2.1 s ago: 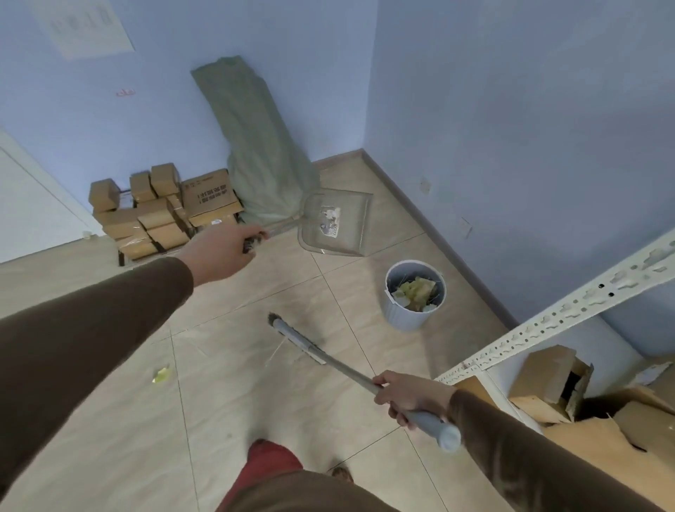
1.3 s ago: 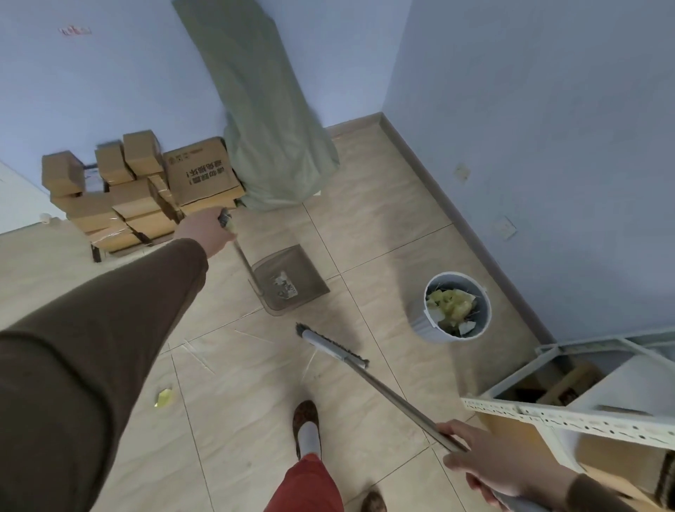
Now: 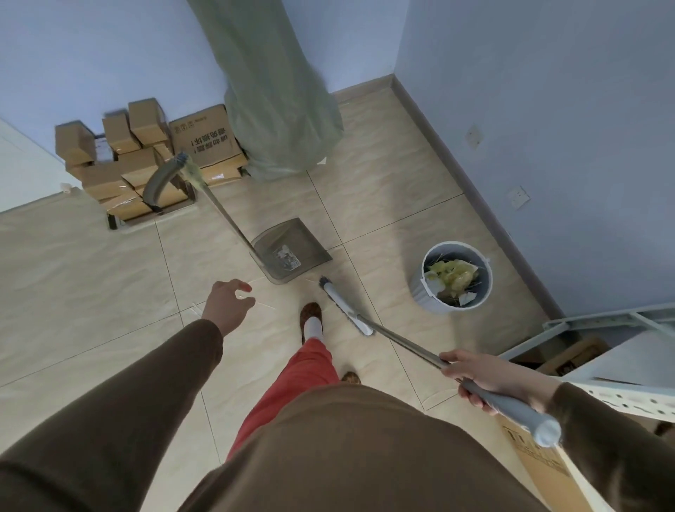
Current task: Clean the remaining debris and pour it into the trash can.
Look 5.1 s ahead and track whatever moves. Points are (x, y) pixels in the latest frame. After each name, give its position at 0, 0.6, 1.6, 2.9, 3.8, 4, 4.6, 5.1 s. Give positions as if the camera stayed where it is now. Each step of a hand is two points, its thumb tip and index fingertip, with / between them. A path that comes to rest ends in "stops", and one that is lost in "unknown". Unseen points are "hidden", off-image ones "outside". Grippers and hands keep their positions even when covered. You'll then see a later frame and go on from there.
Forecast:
gray broom with metal shaft: (411, 346) (473, 306) (475, 351) (295, 366) (246, 443) (199, 450) outside (118, 395)
left hand: (251, 299)/(250, 291) (291, 304)/(291, 298) (282, 347)/(283, 339) (134, 463)/(137, 453) (116, 468)/(122, 456) (107, 484)/(112, 472) (63, 497)/(65, 488) (44, 482)/(49, 474)
right hand: (441, 370)/(436, 361) (506, 388)/(509, 360) (457, 389)/(453, 372) (286, 399)/(296, 387) (252, 488)/(259, 474) (187, 487)/(184, 479) outside (149, 386)/(142, 396)

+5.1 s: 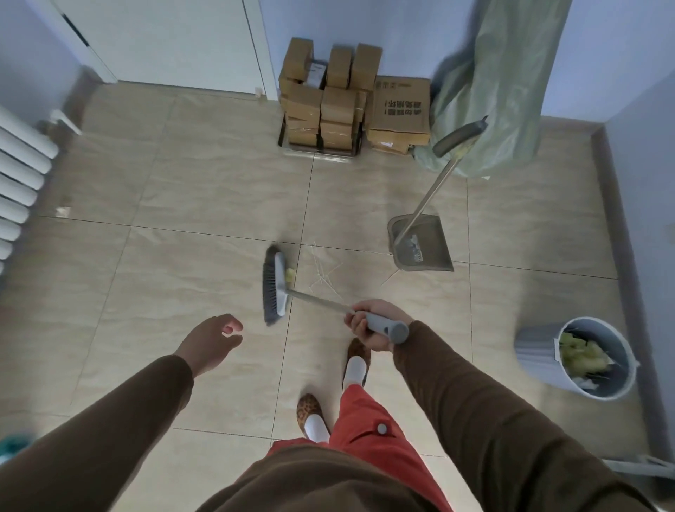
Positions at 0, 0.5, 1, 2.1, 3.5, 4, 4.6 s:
long-handled translucent gray dustpan: (416, 236) (416, 236) (416, 236) (415, 237) (301, 277) (309, 340) (332, 323)
gray broom with metal shaft: (325, 303) (418, 299) (297, 217) (463, 299) (494, 311) (490, 356) (468, 283)
small yellow scrap: (290, 276) (367, 257) stops
left hand: (237, 338)/(240, 333) (314, 274)/(318, 268) (287, 283)/(290, 278) (494, 140)/(449, 136) (292, 271)/(280, 269) (299, 374)/(294, 375) (346, 328)/(335, 323)
right hand: (349, 310)/(346, 316) (452, 322)/(444, 329) (310, 230)/(310, 232) (518, 363)/(482, 341) (514, 355)/(507, 331) (508, 409)/(504, 379) (474, 307)/(472, 300)

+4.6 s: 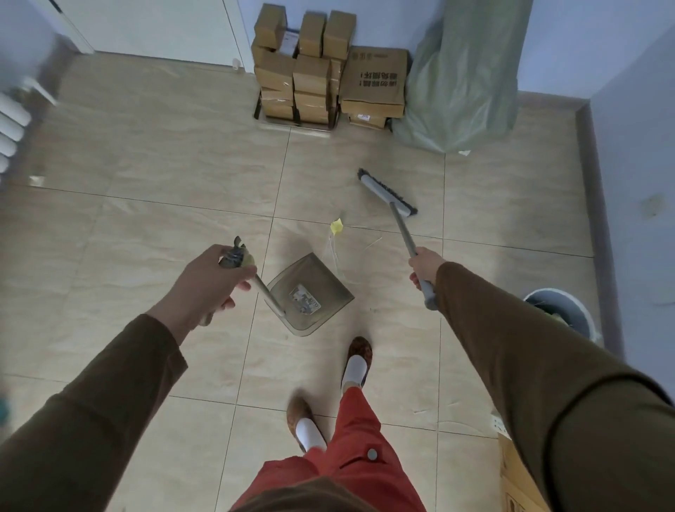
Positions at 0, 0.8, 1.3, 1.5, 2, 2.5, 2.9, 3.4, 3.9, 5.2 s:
long-handled translucent gray dustpan: (297, 293) (301, 305) (293, 331) (295, 331) (275, 296) (264, 295) (259, 302) (259, 311) (262, 323) outside
gray broom with metal shaft: (407, 238) (440, 305) (415, 375) (424, 349) (365, 219) (392, 286) (359, 297) (349, 306) (385, 379) outside
small yellow scrap: (336, 226) (336, 226) (336, 226) (336, 226) (336, 226) (336, 226) (336, 226) (336, 226) (283, 358) outside
bunch of thin white strips: (333, 250) (304, 296) (300, 319) (269, 295) (269, 295) (269, 295) (269, 295) (269, 295) (270, 312) (590, 288)
left hand: (254, 262)/(247, 259) (261, 270)/(257, 274) (264, 282)/(259, 286) (250, 287)/(248, 290) (210, 268)/(209, 276) (210, 254)/(209, 260) (204, 262)/(201, 275) (202, 286)/(194, 295) (216, 305)/(206, 310) outside
right hand: (411, 261)/(413, 255) (482, 363)/(468, 337) (471, 423)/(448, 391) (482, 405)/(461, 373) (382, 250)/(376, 238) (461, 310)/(432, 291) (398, 335)/(386, 321) (385, 352)/(375, 330) (435, 454)/(418, 416) outside

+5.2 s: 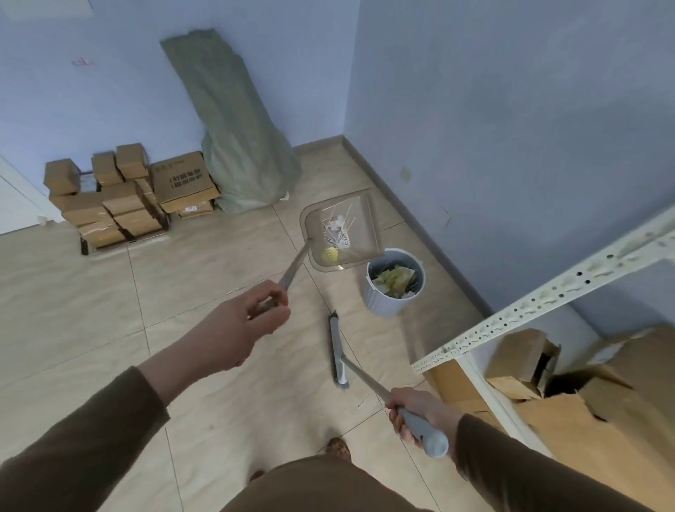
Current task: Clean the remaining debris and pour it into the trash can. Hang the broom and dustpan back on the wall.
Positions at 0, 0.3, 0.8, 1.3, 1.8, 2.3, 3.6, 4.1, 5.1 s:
long-handled translucent gray dustpan: (331, 234) (363, 241) (389, 259) (383, 236) (381, 208) (326, 168) (327, 30) outside outside
gray broom with metal shaft: (368, 380) (367, 390) (365, 404) (363, 399) (373, 361) (366, 264) outside outside outside
small yellow scrap: (330, 254) (351, 240) (377, 283) hidden hidden hidden hidden hidden hidden
bunch of thin white strips: (339, 225) (368, 239) (391, 277) (379, 266) (381, 263) (381, 263) hidden hidden hidden
left hand: (288, 306)/(288, 307) (299, 365)/(300, 352) (296, 387)/(303, 374) (289, 352)/(297, 336) (273, 322)/(277, 310) (289, 191)/(287, 191) outside outside outside
right hand: (391, 408)/(393, 414) (388, 419)/(388, 425) (383, 439)/(378, 427) (380, 429)/(374, 421) (398, 385)/(394, 383) (384, 262)/(386, 261) outside outside outside

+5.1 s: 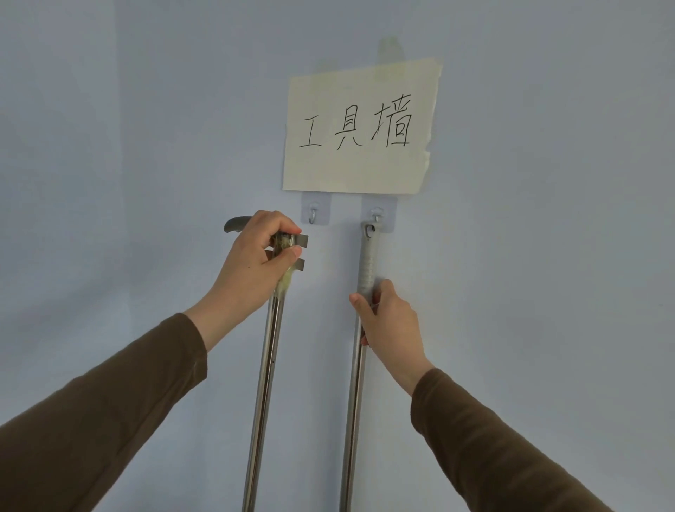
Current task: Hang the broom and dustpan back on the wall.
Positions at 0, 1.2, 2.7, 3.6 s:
long-handled translucent gray dustpan: (267, 369) (303, 354) (290, 361) (290, 368)
gray broom with metal shaft: (358, 369) (360, 354) (359, 356) (359, 367)
left hand: (296, 247)/(299, 235) (342, 236)/(345, 227) (329, 275)/(309, 254) (317, 281)/(295, 251)
right hand: (354, 293)/(370, 301) (352, 295)/(371, 301) (355, 302)/(378, 297) (364, 285)/(388, 285)

